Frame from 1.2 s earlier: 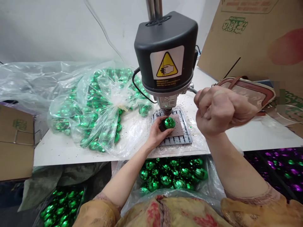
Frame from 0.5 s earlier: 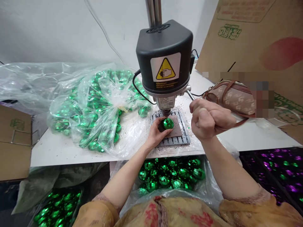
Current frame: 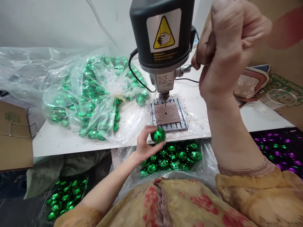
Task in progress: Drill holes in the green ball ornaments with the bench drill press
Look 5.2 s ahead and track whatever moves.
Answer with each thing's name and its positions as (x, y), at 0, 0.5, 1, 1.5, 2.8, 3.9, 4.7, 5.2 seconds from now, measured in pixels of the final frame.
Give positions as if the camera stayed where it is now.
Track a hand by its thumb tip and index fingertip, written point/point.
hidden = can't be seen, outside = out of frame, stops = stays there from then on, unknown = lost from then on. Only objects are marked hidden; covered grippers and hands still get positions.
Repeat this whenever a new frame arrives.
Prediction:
drill press feed lever: (188, 67) (185, 69) (185, 65) (186, 63) (191, 57) (188, 65) (189, 69) (189, 66)
green faceted ball ornament: (142, 99) (142, 99) (142, 99) (135, 98) (163, 107) (166, 110) (166, 110) (162, 113)
left hand: (164, 141)/(158, 129) (162, 167)/(158, 156) (145, 129)/(146, 125) (140, 98)/(138, 95) (166, 113)/(161, 103) (169, 115)/(164, 105) (169, 115)/(163, 106) (167, 117)/(158, 110)
right hand: outside/(217, 46) (221, 5)/(212, 55) (215, 7)/(207, 59) (214, 12)/(209, 60) outside/(209, 62) (212, 53)/(210, 88) (197, 82)/(207, 100) outside/(214, 49)

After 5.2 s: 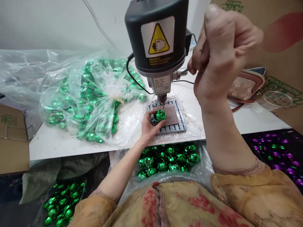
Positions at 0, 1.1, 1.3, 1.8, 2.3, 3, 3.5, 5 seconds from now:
drill press feed lever: (185, 71) (182, 71) (181, 68) (178, 72) (179, 70) (181, 68) (181, 68) (183, 74)
green faceted ball ornament: hidden hidden (124, 95) (130, 99) (120, 103) (154, 111) (160, 111) (164, 113)
left hand: (165, 120)/(157, 112) (123, 112)/(128, 110) (125, 98)/(124, 90) (132, 97)/(134, 99) (114, 93)/(125, 100) (155, 110)/(154, 103) (162, 113)/(159, 105) (167, 118)/(163, 107)
right hand: outside/(208, 56) (205, 19)/(205, 66) (206, 23)/(202, 67) (203, 26)/(202, 68) unknown

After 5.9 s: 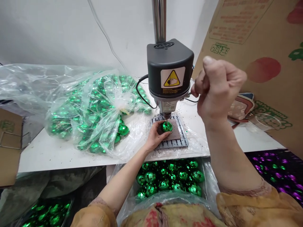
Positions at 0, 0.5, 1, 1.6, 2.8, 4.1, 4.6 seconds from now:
green faceted ball ornament: (124, 131) (124, 131) (125, 131) (156, 129) (165, 125) (167, 127) (168, 127)
left hand: (170, 130)/(164, 121) (171, 186)/(174, 174) (129, 135)/(131, 130) (153, 125)/(155, 120) (169, 130)/(165, 119) (171, 132)/(166, 121) (171, 132)/(166, 121)
right hand: (206, 56)/(205, 88) (225, 59)/(212, 80) (207, 56)/(206, 83) (210, 55)/(209, 84) (218, 47)/(207, 85) (208, 94)/(210, 114) (202, 105)/(211, 119)

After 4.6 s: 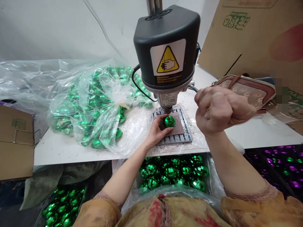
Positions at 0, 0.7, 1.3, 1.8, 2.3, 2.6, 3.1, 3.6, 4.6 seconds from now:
drill press feed lever: (194, 88) (195, 86) (193, 88) (192, 87) (193, 85) (193, 86) (202, 85) (215, 85) (209, 84)
green faceted ball ornament: (122, 118) (122, 118) (122, 118) (119, 113) (134, 117) (159, 122) (188, 143) (204, 144) (158, 117)
left hand: (173, 128)/(168, 115) (171, 127)/(162, 118) (189, 190)/(196, 178) (121, 123)/(126, 118) (133, 116)/(131, 109) (150, 121)/(150, 117) (182, 154)/(187, 151) (210, 155)/(215, 155) (155, 115)/(153, 109)
right hand: (210, 98)/(220, 115) (228, 27)/(221, 80) (227, 32)/(220, 79) (225, 39)/(217, 83) (223, 37)/(214, 83) (225, 32)/(215, 83) unknown

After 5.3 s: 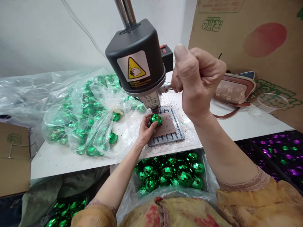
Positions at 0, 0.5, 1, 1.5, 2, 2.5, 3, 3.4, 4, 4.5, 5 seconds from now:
drill press feed lever: (169, 86) (168, 85) (166, 88) (169, 90) (169, 90) (164, 94) (165, 91) (162, 91) (165, 90) (167, 87) (167, 87)
green faceted ball ornament: (156, 120) (160, 122) (161, 123) (161, 122) (161, 122) (159, 168) hidden hidden hidden hidden hidden
green faceted ball ornament: (113, 138) (113, 138) (113, 138) (113, 138) (113, 138) (113, 138) (113, 138) (109, 129) (151, 126) (156, 122) (160, 122)
left hand: (158, 121)/(154, 115) (165, 126)/(158, 117) (165, 127)/(159, 116) (165, 127)/(159, 116) (165, 127)/(159, 116) (165, 176)/(162, 164) (121, 146)/(124, 142) (114, 132)/(113, 124) (156, 129)/(151, 119) (160, 126)/(158, 115) (167, 126)/(160, 116)

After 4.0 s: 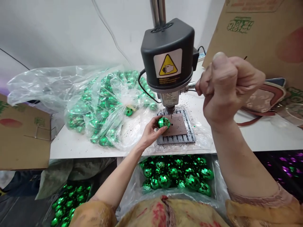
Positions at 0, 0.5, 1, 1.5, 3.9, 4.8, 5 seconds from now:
drill press feed lever: (192, 88) (195, 84) (195, 85) (194, 86) (186, 85) (191, 84) (192, 83)
green faceted ball ornament: (164, 124) (169, 121) (173, 121) (173, 121) hidden hidden hidden
green faceted ball ornament: (129, 112) (129, 112) (129, 112) (129, 112) (126, 111) (162, 124) (166, 120)
left hand: (168, 127)/(163, 117) (172, 125)/(170, 114) (179, 126)/(172, 115) (178, 127)/(171, 115) (134, 115)/(132, 112) (165, 124)/(161, 116) (166, 120)/(164, 114)
right hand: (215, 57)/(213, 90) (218, 57)/(214, 91) (216, 59)/(214, 92) (214, 73)/(216, 102) (210, 48)/(213, 88) (214, 49)/(211, 87) (218, 51)/(213, 86)

